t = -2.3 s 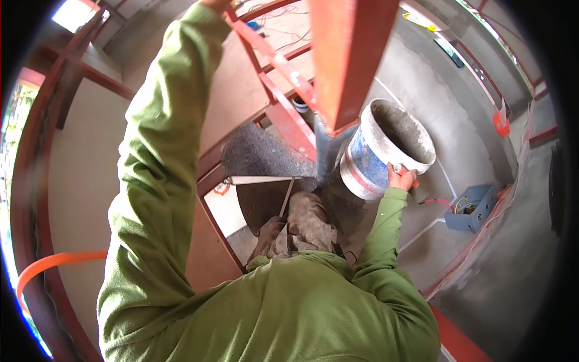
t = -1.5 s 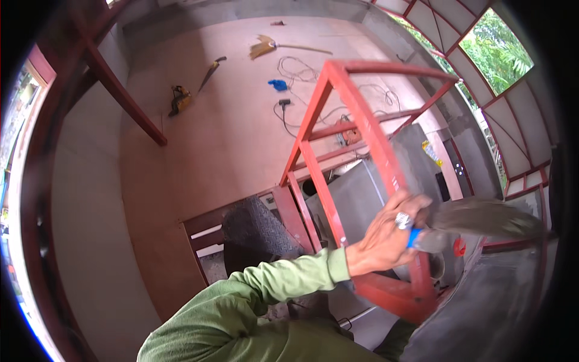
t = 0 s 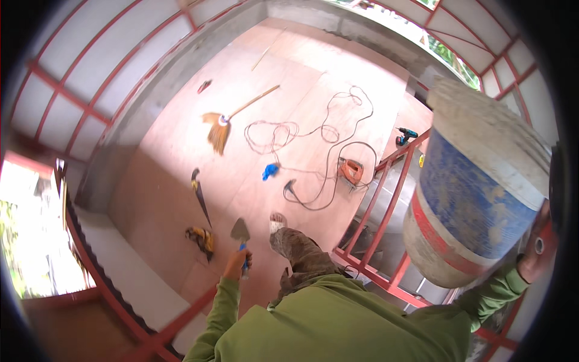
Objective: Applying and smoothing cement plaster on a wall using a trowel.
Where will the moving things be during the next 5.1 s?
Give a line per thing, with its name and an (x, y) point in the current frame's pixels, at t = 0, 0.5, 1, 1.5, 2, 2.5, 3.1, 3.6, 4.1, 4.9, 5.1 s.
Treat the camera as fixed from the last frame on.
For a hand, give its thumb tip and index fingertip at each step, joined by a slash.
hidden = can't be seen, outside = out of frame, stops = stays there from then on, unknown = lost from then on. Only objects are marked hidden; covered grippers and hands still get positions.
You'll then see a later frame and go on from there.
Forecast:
white cement bucket with blue and red label: (475, 186) (389, 93) (355, 70) (346, 56) (335, 52) (331, 53) (331, 46) stops
blue-handled trowel: (242, 239) (190, 154) (220, 49) (267, 21) (299, 16) (327, 29) (333, 32) stops
orange-handled trowel: (545, 231) (455, 82) (391, 56) (365, 51) (353, 48) (350, 58) (328, 47) (337, 56) (328, 60) (324, 53) (326, 49)
left hand: (249, 249)/(248, 252) (194, 164)/(194, 167) (219, 59)/(216, 60) (268, 25)/(264, 27) (298, 18)/(293, 18) (324, 30)/(322, 31) (327, 33)/(326, 34) stops

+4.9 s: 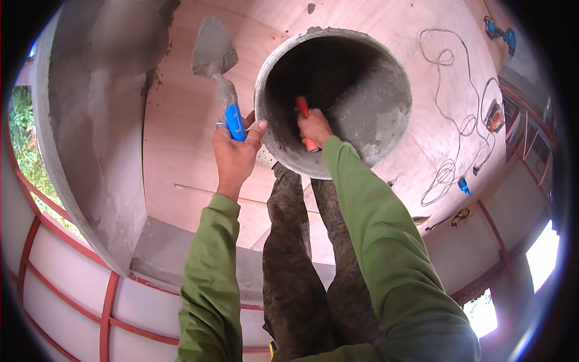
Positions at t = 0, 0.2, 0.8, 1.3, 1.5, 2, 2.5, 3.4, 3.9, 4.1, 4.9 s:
white cement bucket with blue and red label: (333, 102) (332, 102) (325, 93) stops
blue-handled trowel: (223, 84) (224, 84) (228, 127) (381, 173) (390, 171) (412, 190) (378, 234) (179, 82) (185, 76) (181, 76) (160, 77)
orange-handled trowel: (301, 105) (294, 103) (336, 118) (358, 167) (361, 164) (381, 166) (202, 190) (164, 144) (161, 140) stops
left hand: (263, 121)/(251, 122) (263, 119)/(249, 128) (272, 164)/(268, 154) (375, 226)/(370, 203) (380, 227)/(371, 202) (384, 225)/(392, 206) (207, 228)/(205, 198) (173, 158)/(173, 147) (169, 153)/(170, 142) stops
right hand: (296, 111)/(302, 121) (288, 106)/(290, 122) (341, 135)/(329, 150) (351, 208)/(361, 181) (358, 212)/(370, 192) (394, 213)/(390, 207) (356, 245)/(353, 235) (193, 86)/(185, 76) (199, 78)/(189, 69) (196, 77)/(185, 69) (174, 73)/(168, 66)

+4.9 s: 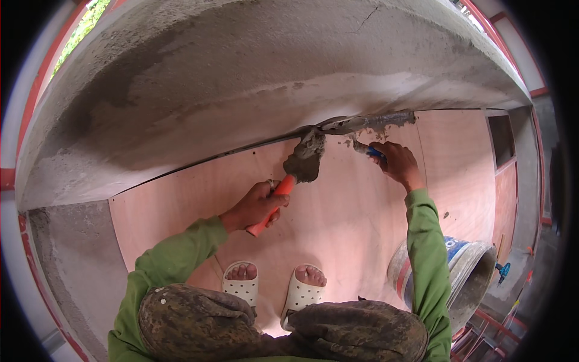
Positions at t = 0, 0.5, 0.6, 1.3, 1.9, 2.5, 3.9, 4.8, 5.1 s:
blue-handled trowel: (354, 140) (358, 147) (350, 151) (332, 145) (334, 141) (324, 162) (307, 149) (328, 155) (321, 150)
orange-handled trowel: (291, 178) (291, 178) (292, 179) (281, 180) (267, 188) (256, 185) (254, 197) (257, 214) (260, 215)
left hand: (287, 200)/(289, 191) (289, 198)/(286, 197) (291, 198)/(287, 197) (282, 201)/(279, 198) (265, 209)/(263, 205) (256, 207)/(255, 202) (255, 221)/(253, 215) (253, 236)/(251, 231) (254, 238)/(254, 231)
right hand: (373, 158)/(373, 146) (376, 165)/(377, 150) (370, 168)/(370, 153) (351, 159)/(351, 146) (353, 154)/(353, 141) (341, 178)/(341, 163) (326, 162)/(330, 151) (345, 173)/(348, 159) (338, 165)/(342, 155)

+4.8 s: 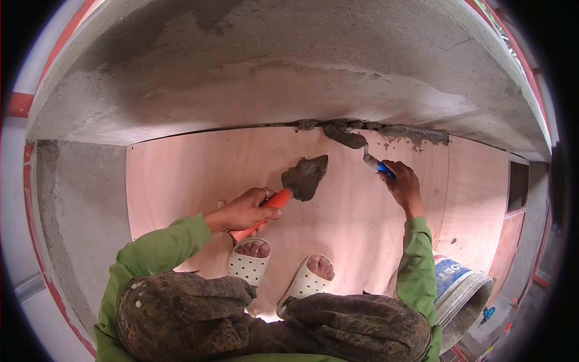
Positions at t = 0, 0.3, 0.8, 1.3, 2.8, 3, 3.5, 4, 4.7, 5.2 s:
blue-handled trowel: (365, 153) (361, 146) (362, 143) (374, 159) (335, 143) (341, 137) (335, 147) (342, 137) (383, 156) (338, 143)
orange-handled trowel: (289, 192) (291, 194) (292, 198) (286, 199) (273, 207) (271, 208) (272, 213) (274, 218) (269, 213) (274, 217)
left hand: (279, 214)/(277, 208) (282, 216)/(279, 209) (283, 219)/(281, 210) (276, 224)/(278, 210) (260, 230)/(265, 217) (259, 231)/(264, 218) (259, 234)/(264, 224) (262, 238)/(265, 229) (256, 234)/(260, 222) (259, 239)/(263, 228)
right hand: (378, 174)/(383, 161) (375, 165)/(379, 156) (379, 150)/(385, 151) (391, 173)/(393, 182) (354, 157)/(351, 144) (362, 153)/(359, 140) (353, 163)/(351, 153) (362, 145)/(361, 138) (400, 170)/(396, 164) (352, 150)/(351, 145)

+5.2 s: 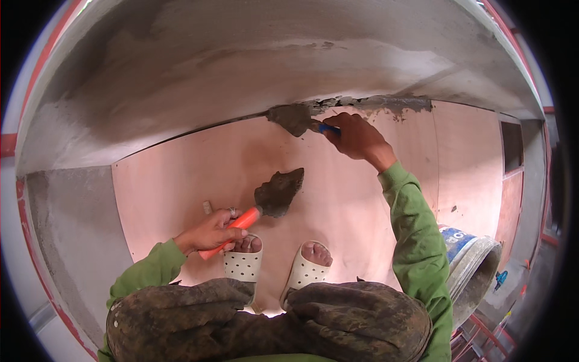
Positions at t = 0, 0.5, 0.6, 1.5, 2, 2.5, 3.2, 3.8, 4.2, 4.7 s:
blue-handled trowel: (311, 124) (356, 119) (361, 118) (385, 155) (375, 166) (378, 130) (382, 128) (407, 134) (398, 143) (389, 125)
orange-handled trowel: (258, 210) (263, 209) (264, 209) (282, 164) (308, 147) (322, 147) (306, 159) (291, 163) (266, 180) (239, 203)
left hand: (245, 234)/(250, 222) (251, 230)/(253, 221) (251, 231)/(254, 221) (270, 189)/(270, 178) (306, 171)/(304, 164) (320, 172)/(316, 168) (302, 186)/(302, 174) (287, 189)/(287, 177) (264, 210)/(262, 193) (229, 239)/(231, 219)
right hand: (327, 129)/(326, 124) (373, 126)/(371, 120) (378, 125)/(376, 119) (397, 179)/(404, 168) (386, 185)/(392, 176) (392, 153)/(396, 144) (396, 145)/(400, 141) (418, 148)/(418, 154) (400, 159)/(396, 157) (389, 138)/(384, 145)

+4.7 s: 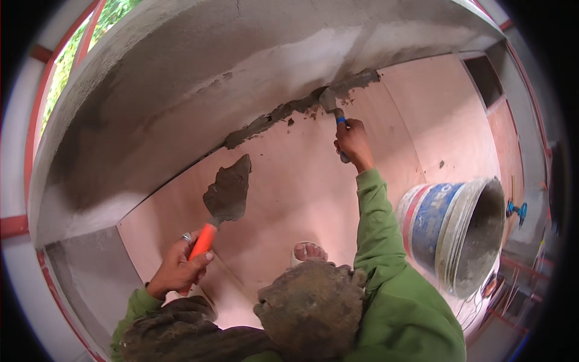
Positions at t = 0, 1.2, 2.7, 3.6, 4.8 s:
blue-handled trowel: (336, 111) (308, 154) (263, 235) (257, 199) (285, 152)
orange-handled trowel: (213, 225) (180, 217) (195, 197) (179, 195) (190, 204)
left hand: (210, 256)/(212, 240) (172, 244)/(184, 228) (188, 222)/(193, 201) (168, 222)/(178, 198) (183, 229)/(192, 211)
right hand: (341, 124)/(339, 132) (316, 173)/(311, 175) (273, 250)/(264, 247) (262, 210)/(259, 211) (290, 172)/(287, 175)

